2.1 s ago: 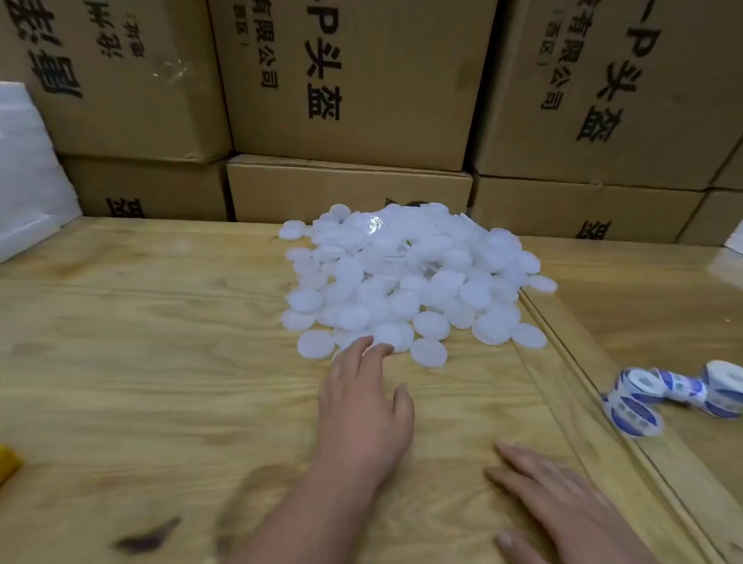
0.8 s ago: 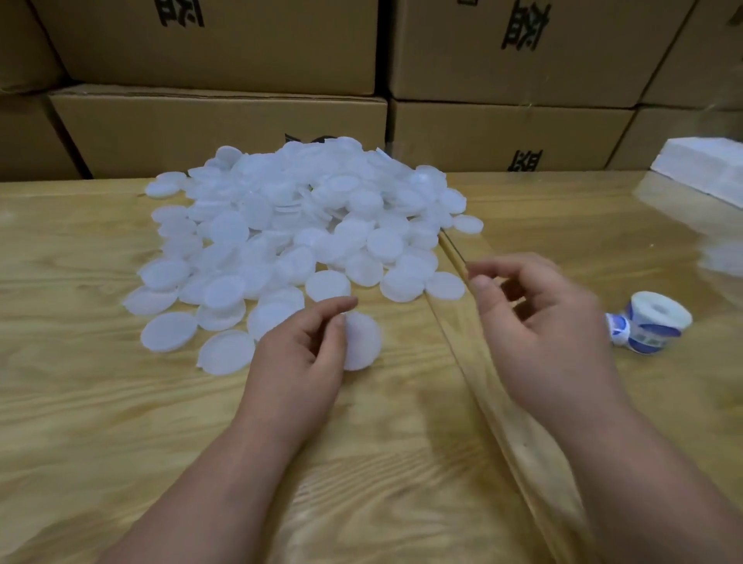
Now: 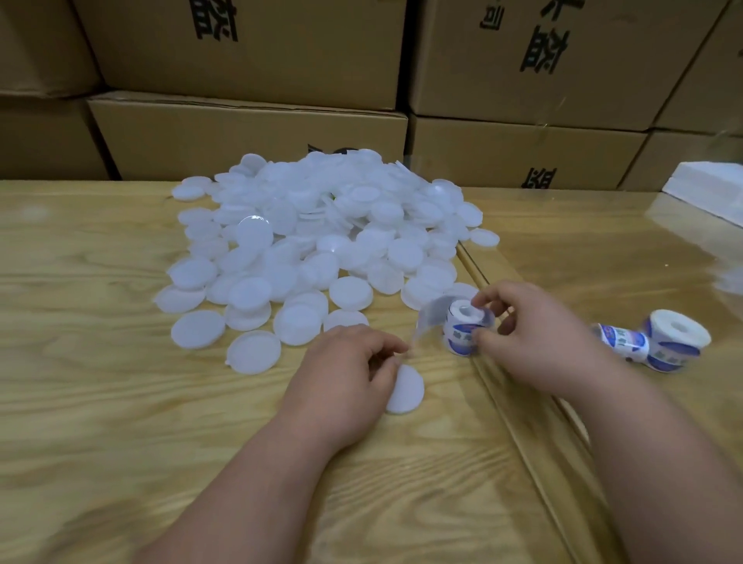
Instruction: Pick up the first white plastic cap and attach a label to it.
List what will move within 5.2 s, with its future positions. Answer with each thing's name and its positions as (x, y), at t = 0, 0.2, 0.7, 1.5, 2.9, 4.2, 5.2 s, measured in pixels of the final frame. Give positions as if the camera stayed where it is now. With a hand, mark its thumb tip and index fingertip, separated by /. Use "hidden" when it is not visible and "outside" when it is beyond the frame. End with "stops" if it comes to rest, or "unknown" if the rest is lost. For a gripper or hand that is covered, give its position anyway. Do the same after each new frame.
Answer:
white plastic cap: (402, 388) (401, 389) (401, 389) (401, 389) (392, 386) (326, 318) (329, 316)
small roll of blue labels: (464, 326) (451, 321) (424, 321) (427, 309) hidden (447, 302) (447, 302)
round blue and white label: hidden hidden (414, 338) (404, 318) (371, 280) (324, 317) (326, 315)
left hand: (396, 354)/(408, 345) (397, 355)/(409, 342) (406, 330)/(408, 308) (394, 315)/(387, 328) (415, 399)/(392, 360) (313, 313)/(320, 280) (340, 320)/(327, 284)
right hand: (474, 332)/(471, 308) (447, 335)/(459, 302) (414, 325)/(400, 294) (413, 308)/(419, 291) (391, 275)/(387, 275) (345, 311)/(359, 288) (350, 310)/(365, 297)

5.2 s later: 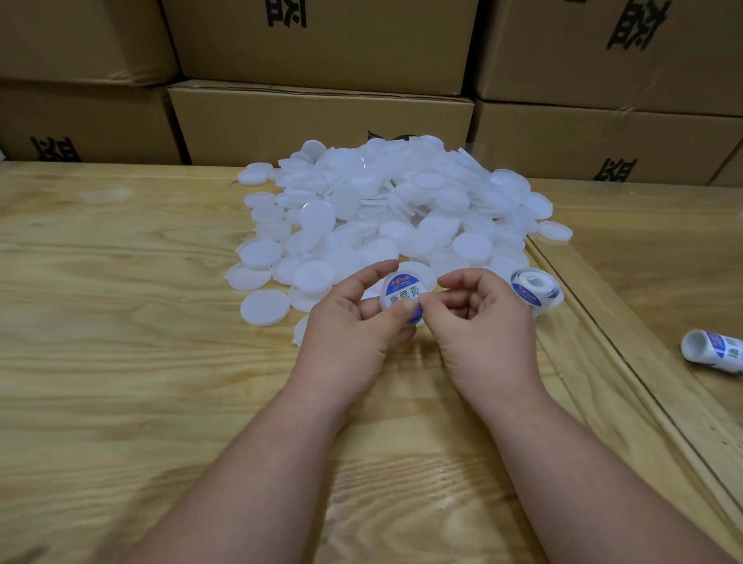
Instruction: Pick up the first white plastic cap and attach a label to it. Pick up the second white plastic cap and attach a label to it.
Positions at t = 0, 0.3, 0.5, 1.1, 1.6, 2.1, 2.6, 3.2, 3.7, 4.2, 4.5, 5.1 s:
white plastic cap: (403, 299) (394, 308) (395, 310) (344, 304) (244, 300) (158, 297) stops
white plastic cap: (303, 331) (303, 331) (303, 331) (303, 331) (303, 331) (303, 331) (329, 338) (376, 358) (418, 376) (421, 379) (423, 382) (427, 386)
small roll of blue labels: (534, 293) (534, 293) (534, 293) (534, 293) (534, 293) (534, 293) (534, 293) (534, 293) (531, 290) (506, 294) (499, 288) (492, 292)
round blue and white label: (403, 298) (394, 307) (395, 309) (343, 301) (243, 298) (158, 296) stops
left hand: (412, 305)/(399, 267) (384, 277)/(398, 270) (379, 277)/(395, 272) (377, 323)/(345, 268) (169, 286)/(176, 269) (180, 306)/(173, 287) (351, 343)/(339, 330) (326, 308)/(333, 312) (425, 334)/(428, 336) (465, 302)/(471, 266) (486, 296)/(506, 251) (480, 295)/(480, 277)
right hand: (422, 295)/(439, 282) (401, 296)/(411, 285) (407, 296)/(414, 296) (399, 300)/(386, 318) (401, 309)/(387, 317) (401, 311)/(387, 319) (412, 298)/(402, 313) (476, 268)/(465, 281) (484, 287)/(532, 272) (510, 301)/(519, 279) (502, 301)/(500, 291) (501, 310)/(500, 308)

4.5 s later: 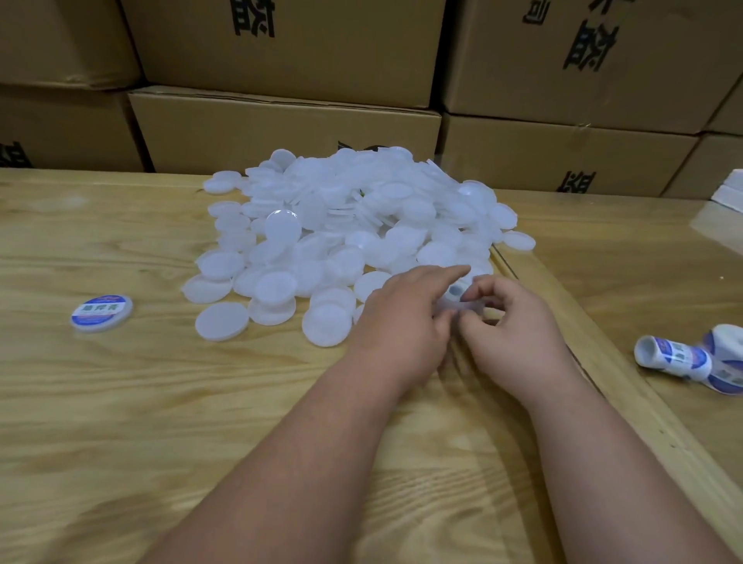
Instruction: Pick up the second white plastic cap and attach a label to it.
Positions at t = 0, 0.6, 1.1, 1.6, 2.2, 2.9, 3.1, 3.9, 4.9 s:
small roll of blue labels: (460, 298) (453, 302) (455, 302) (461, 303) (461, 303) (411, 297) (405, 300) (421, 305) (479, 296)
round blue and white label: hidden hidden hidden hidden hidden (351, 295) (361, 300) (346, 285) (344, 278)
left hand: (447, 306)/(465, 261) (441, 306)/(441, 287) (452, 308)/(441, 312) (448, 306)/(445, 300) (446, 301)/(445, 302) (323, 292)/(319, 284) (336, 297)/(334, 288) (317, 283)/(328, 272) (315, 282)/(324, 269)
right hand: (463, 311)/(460, 301) (462, 320)/(461, 318) (454, 321)/(443, 332) (451, 314)/(444, 325) (458, 319)/(439, 317) (440, 294)/(444, 274) (405, 297)/(413, 276) (425, 314)/(425, 283) (441, 280)/(448, 267)

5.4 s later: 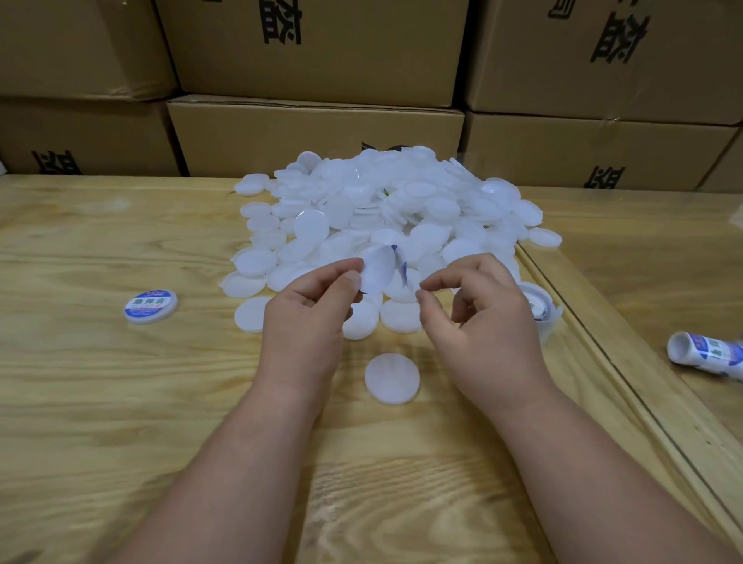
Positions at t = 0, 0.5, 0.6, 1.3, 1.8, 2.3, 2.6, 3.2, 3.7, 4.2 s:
round blue and white label: (401, 266) (413, 272) (417, 272) (410, 291) (419, 296) (419, 314) (427, 322) (416, 313) (407, 308) (402, 305)
round blue and white label: (376, 269) (379, 270) (380, 270) (392, 292) (377, 274) (398, 300) (388, 319) (368, 311) (360, 302) (357, 297)
left hand: (353, 274)/(362, 259) (354, 276)/(363, 261) (353, 276)/(362, 260) (333, 277)/(339, 261) (325, 289)/(351, 264) (355, 277)/(359, 266) (373, 296)/(388, 282) (362, 297)/(368, 296) (349, 283)/(353, 284) (345, 278)/(350, 279)
right hand: (415, 298)/(417, 288) (416, 290)/(418, 283) (424, 286)/(428, 284) (424, 297)/(424, 302) (431, 294)/(432, 300) (435, 309)/(429, 315) (440, 315)/(433, 321) (431, 301)/(433, 315) (425, 299)/(426, 308) (419, 296)/(421, 305)

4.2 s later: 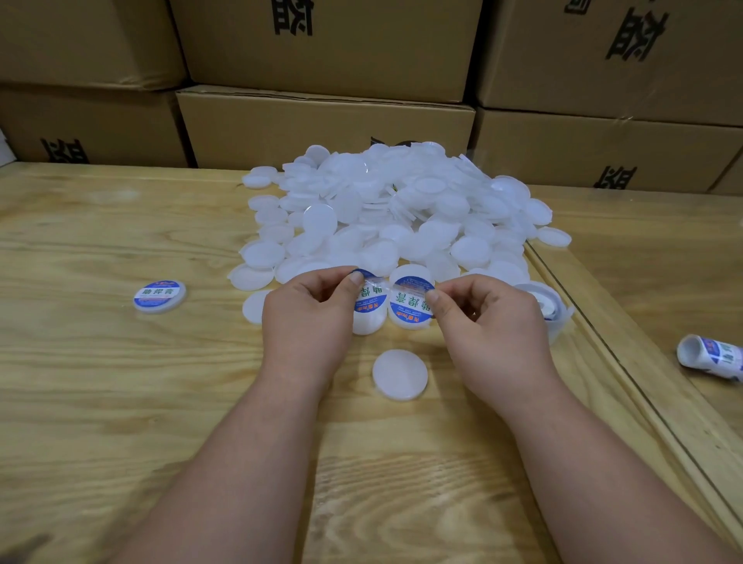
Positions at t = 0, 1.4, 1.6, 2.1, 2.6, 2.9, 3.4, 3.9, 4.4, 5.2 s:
white plastic cap: (401, 374) (401, 374) (401, 374) (401, 374) (401, 374) (401, 374) (401, 374) (400, 373) (384, 330) (388, 318)
round blue and white label: (412, 301) (420, 317) (425, 319) (427, 322) (450, 288) (431, 300) (423, 310) (436, 288) (426, 281) (391, 316)
round blue and white label: (367, 292) (393, 305) (394, 306) (384, 310) (316, 302) hidden hidden hidden (332, 325) (336, 314)
left hand: (354, 272)/(360, 273) (408, 307)/(409, 305) (408, 309)/(410, 307) (417, 316)/(415, 314) (344, 299)/(340, 308) (339, 305)/(310, 336) (345, 289)/(327, 334) (425, 377)/(392, 354) (366, 324)/(367, 294) (374, 308)/(382, 279)
right hand: (429, 292)/(431, 302) (418, 307)/(411, 298) (425, 302)/(420, 302) (425, 301)/(423, 312) (470, 267)/(462, 274) (448, 276)/(437, 277) (440, 284)/(440, 286) (457, 285)/(444, 282) (431, 287)/(451, 252) (400, 323)/(412, 268)

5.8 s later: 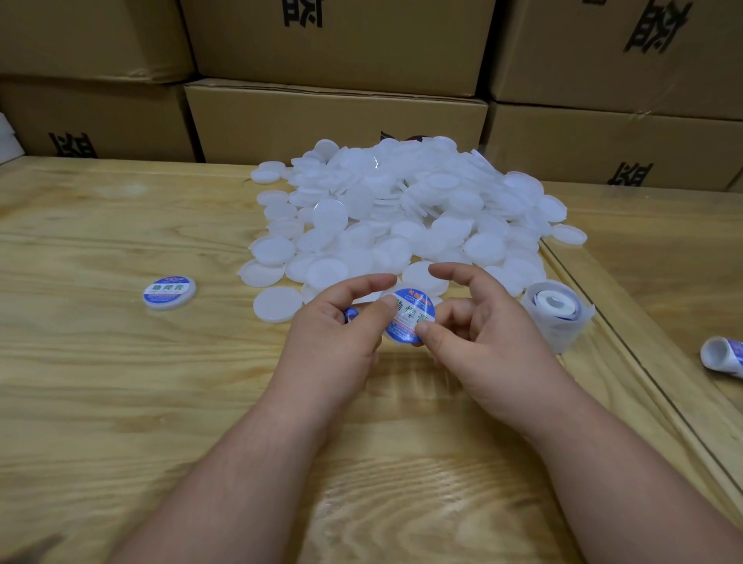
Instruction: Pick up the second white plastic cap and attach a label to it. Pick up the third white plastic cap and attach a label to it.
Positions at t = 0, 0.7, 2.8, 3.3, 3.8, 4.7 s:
white plastic cap: (405, 319) (408, 313) (183, 311) stops
white plastic cap: (377, 311) (377, 311) (377, 311) (377, 311) (377, 311) (401, 295)
round blue and white label: (407, 316) (409, 311) (183, 309) stops
right hand: (415, 324)/(426, 270) (416, 315)/(434, 276) (232, 251)/(238, 265) (433, 234)/(425, 249) (552, 251)/(543, 249) (520, 304)/(555, 288)

